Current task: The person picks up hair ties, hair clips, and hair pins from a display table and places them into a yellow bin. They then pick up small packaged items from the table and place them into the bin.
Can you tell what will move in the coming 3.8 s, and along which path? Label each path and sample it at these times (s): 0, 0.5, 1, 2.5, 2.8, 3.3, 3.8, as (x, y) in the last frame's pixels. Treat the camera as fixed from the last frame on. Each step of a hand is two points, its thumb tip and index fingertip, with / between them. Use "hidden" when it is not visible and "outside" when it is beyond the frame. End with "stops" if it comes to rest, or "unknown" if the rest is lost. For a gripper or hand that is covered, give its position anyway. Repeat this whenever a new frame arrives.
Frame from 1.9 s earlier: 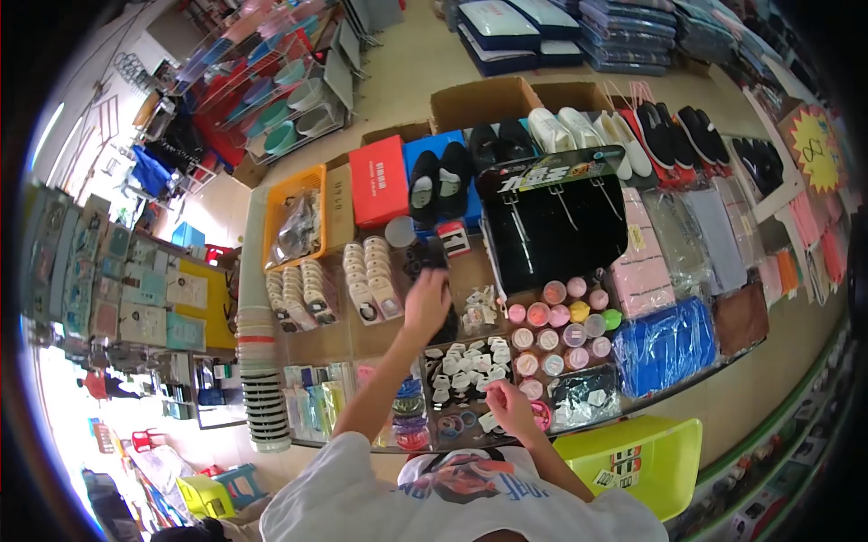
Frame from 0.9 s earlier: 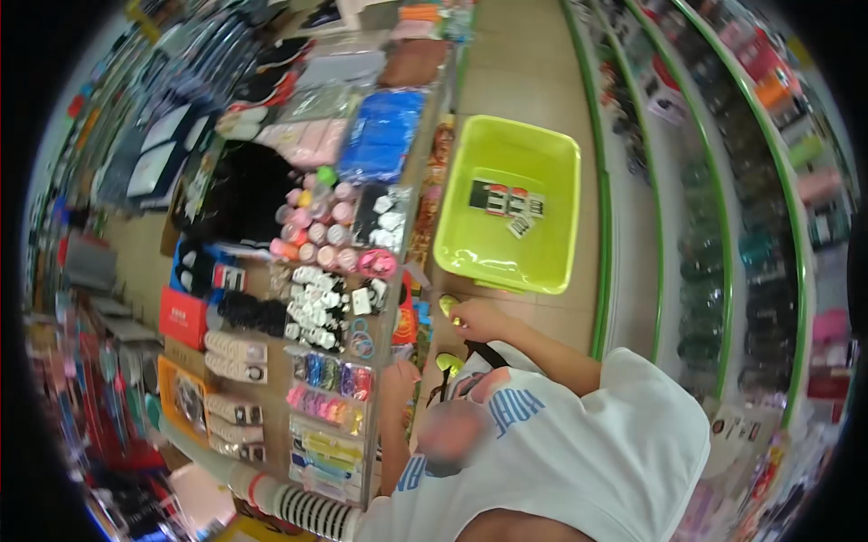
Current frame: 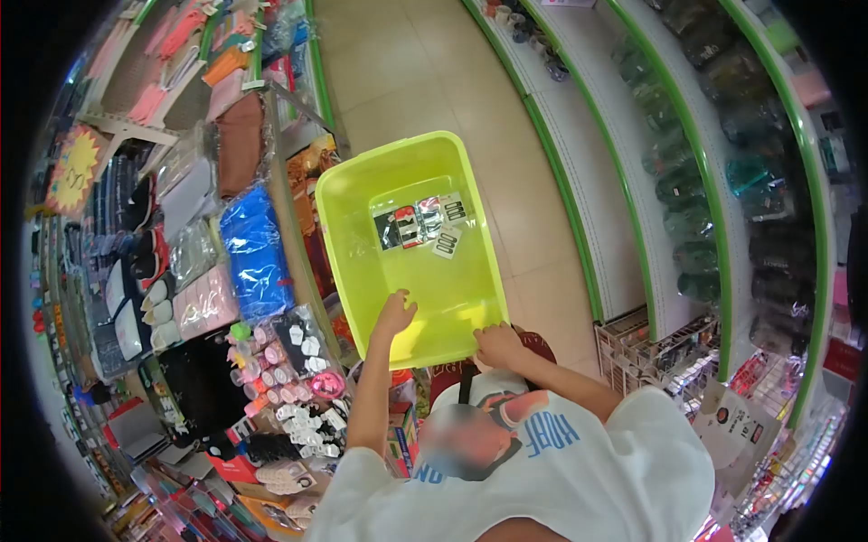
red pack of black hair pins: (406, 225) (406, 225) (410, 228) (412, 476) (404, 491) (382, 495) (378, 502)
red pack of black hair pins: (430, 217) (430, 217) (430, 223) (414, 456) (385, 472) (255, 458) (239, 438)
left hand: (414, 305)/(405, 290) (394, 217)/(392, 202) (393, 220)/(392, 211) (401, 497)/(399, 491) (392, 511)/(390, 504) (371, 514)/(366, 509) (364, 521)/(361, 514)
right hand: (480, 351)/(483, 340) (421, 248)/(427, 229) (424, 209)/(427, 205) (395, 472)/(392, 468) (373, 488)/(369, 481) (245, 466)/(241, 465) (225, 442)/(222, 440)

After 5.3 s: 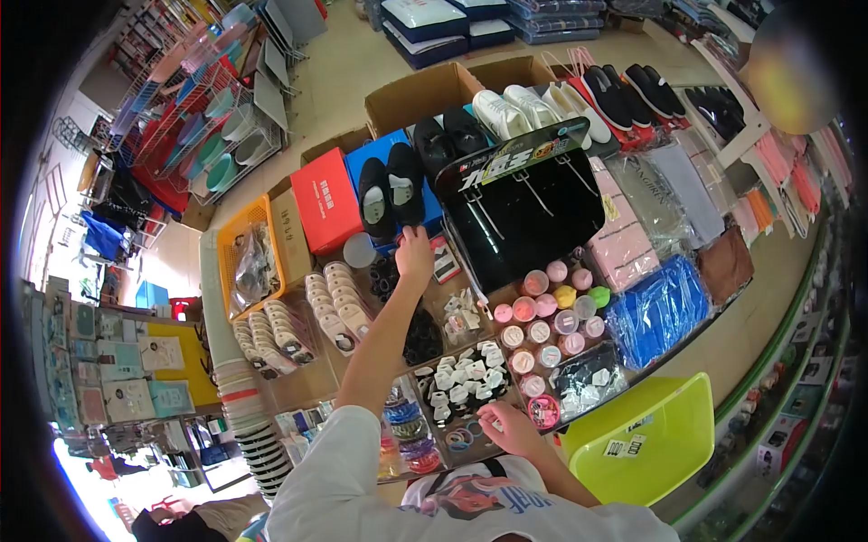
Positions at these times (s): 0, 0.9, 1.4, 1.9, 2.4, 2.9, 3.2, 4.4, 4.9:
red pack of black hair pins: (442, 257) (424, 248) stops
white card of black hair clips: (635, 446) (635, 446) (635, 446) (635, 446) (635, 446) (635, 446) (635, 446) (616, 507) (599, 529)
left hand: (431, 249)/(421, 234) (432, 477)/(429, 470) (399, 501)/(398, 494) (503, 538)/(506, 531) (587, 521)/(589, 510) (620, 469)/(624, 458) (620, 456)/(629, 440) (623, 475)/(625, 465) (475, 508)/(466, 500)
right hand: (482, 425)/(484, 415) (459, 464)/(460, 451) (463, 537)/(467, 521) outside/(572, 541) outside/(603, 541) (605, 539)/(610, 537) (641, 509)/(642, 506) (620, 514)/(621, 512) (604, 533)/(607, 531)

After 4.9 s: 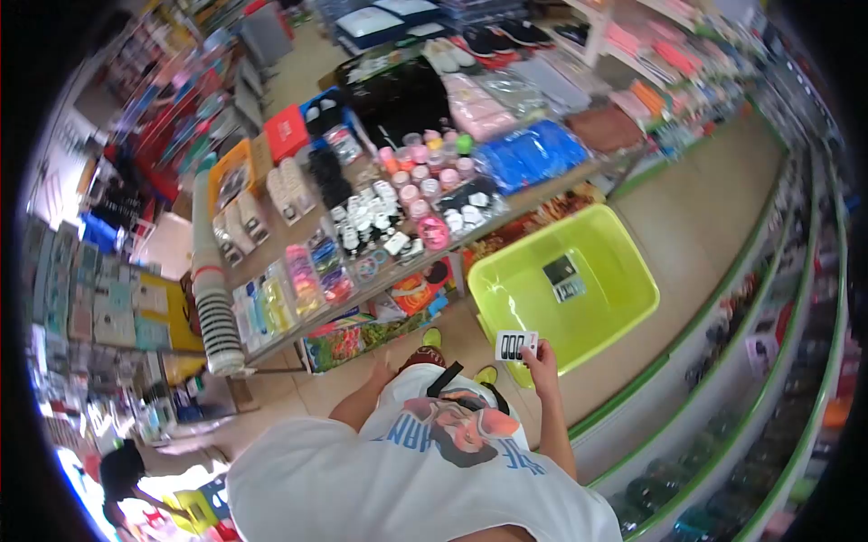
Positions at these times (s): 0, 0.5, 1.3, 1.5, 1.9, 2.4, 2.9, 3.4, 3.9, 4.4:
white card of black hair clips: hidden hidden hidden hidden (264, 315) (353, 154) stops
white card of black hair clips: (515, 347) (393, 285) (335, 145) (339, 145) (321, 122) hidden hidden hidden hidden hidden
left hand: (396, 368)/(389, 363) (360, 393)/(355, 395) (357, 409)/(360, 417) (363, 411)/(368, 417) (261, 296)/(258, 294) (347, 143)/(342, 142) (334, 134)/(331, 126) (341, 265)/(340, 265) (345, 277)/(346, 274) (449, 329)/(451, 323)
right hand: (522, 348)/(528, 349) (399, 283)/(405, 281) (337, 137)/(340, 139) (337, 137)/(338, 136) (326, 175)/(324, 171) (383, 191)/(384, 185) (367, 190)/(367, 185) (349, 213)/(350, 208) (438, 299)/(448, 297) (498, 368)/(512, 367)

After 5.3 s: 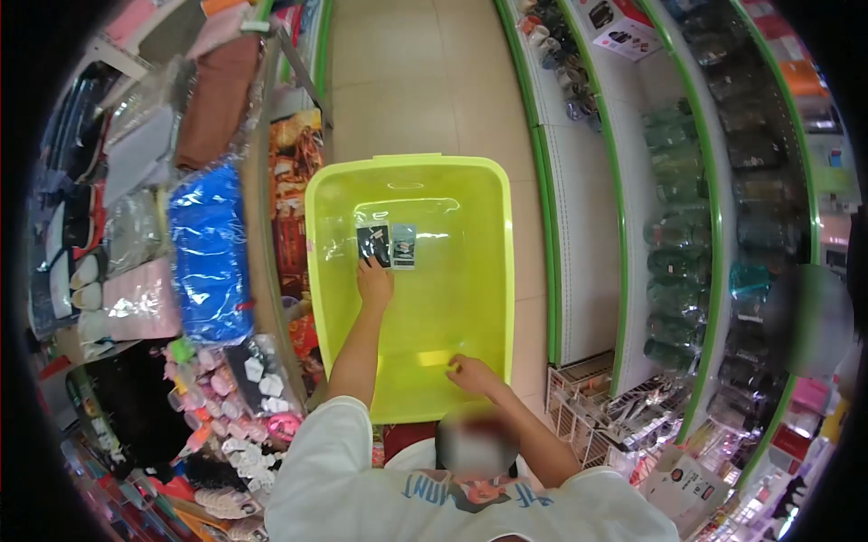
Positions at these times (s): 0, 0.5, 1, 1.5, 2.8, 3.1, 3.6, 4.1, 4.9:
black packet with white header: (373, 244) (375, 251) (401, 314) (401, 486) (344, 534) (318, 524) (182, 456) (185, 444) (188, 442)
light blue packet of hair clips: (403, 245) (403, 246) (463, 342) (471, 417) (184, 459) (180, 477) hidden hidden hidden
left hand: (388, 274)/(371, 259) (390, 270)/(356, 252) (404, 326)/(403, 323) (404, 508)/(395, 499) outside outside/(304, 541) (179, 485)/(176, 487) (179, 472)/(169, 478) (401, 532)/(401, 529)
right hand: (450, 374)/(453, 363) (398, 256)/(412, 251) (462, 349)/(457, 345) (468, 438)/(461, 427) (179, 462)/(177, 459) (176, 482)/(170, 479) (246, 502)/(243, 501) (228, 492)/(224, 489) (279, 534)/(272, 531)

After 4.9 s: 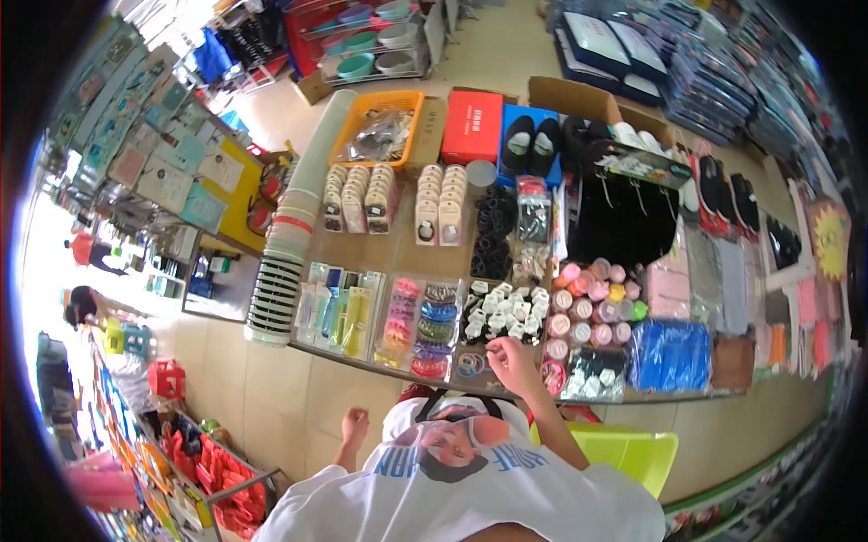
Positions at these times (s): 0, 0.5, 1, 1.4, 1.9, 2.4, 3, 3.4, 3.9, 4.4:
pack of red coil hair ties: (430, 367) (430, 367) (430, 367) (430, 367) (428, 367) (434, 382) (486, 428) (523, 433) (475, 454) (446, 502)
left hand: (367, 413)/(368, 413) (384, 422)/(387, 423) (386, 415)/(387, 415) (379, 428)/(380, 427) (378, 432)/(381, 432) (361, 425)/(361, 422) (438, 351)/(444, 342) (463, 339)/(474, 334) (434, 368)/(437, 357) (432, 370)/(445, 351)
right hand: (491, 356)/(493, 345) (452, 441)/(465, 427) (516, 473)/(538, 472) (520, 471)/(540, 469) (441, 370)/(452, 369) (444, 404)/(449, 404) (484, 432)/(487, 426) (523, 439)/(522, 440) (472, 469)/(476, 464) (440, 508)/(441, 507)

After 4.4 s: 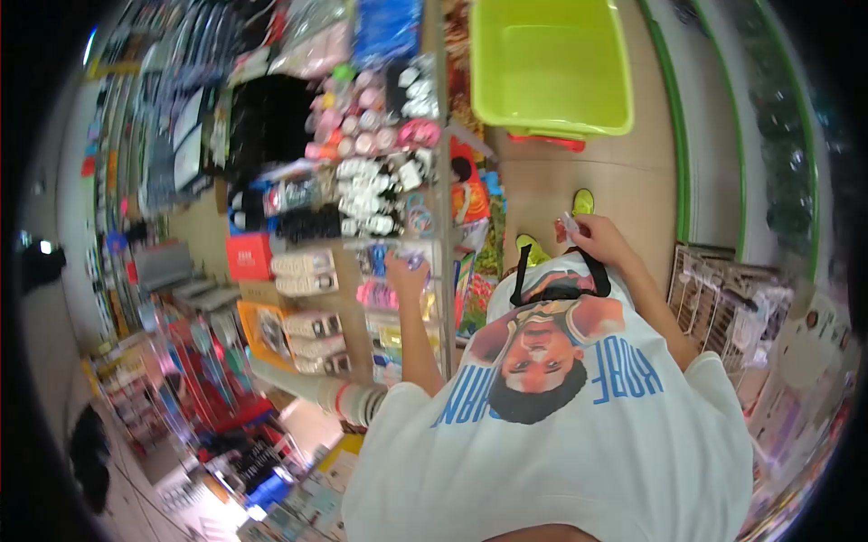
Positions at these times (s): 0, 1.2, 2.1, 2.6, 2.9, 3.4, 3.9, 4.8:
pack of red coil hair ties: (564, 228) (603, 77) (577, 79) hidden hidden hidden hidden hidden
pack of purple coil hair ties: (414, 262) (554, 80) (571, 112) (571, 112) (571, 112) hidden hidden hidden
pack of dark green coil hair ties: (393, 261) (393, 261) (393, 261) (393, 261) (393, 261) (393, 261) (393, 261) (413, 260)
left hand: (422, 262)/(398, 252) (564, 82)/(552, 69) (539, 106)/(536, 105) (520, 235)/(518, 234) (563, 354)/(564, 355) (489, 342)/(495, 341) (403, 326)/(407, 325) (358, 249)/(360, 247)
right hand: (572, 234)/(577, 233) (621, 91)/(624, 96) (580, 112)/(583, 109) (585, 132)/(582, 119) (578, 131)/(579, 122) (445, 199)/(439, 194) (391, 243)/(392, 236) (415, 243)/(420, 240)

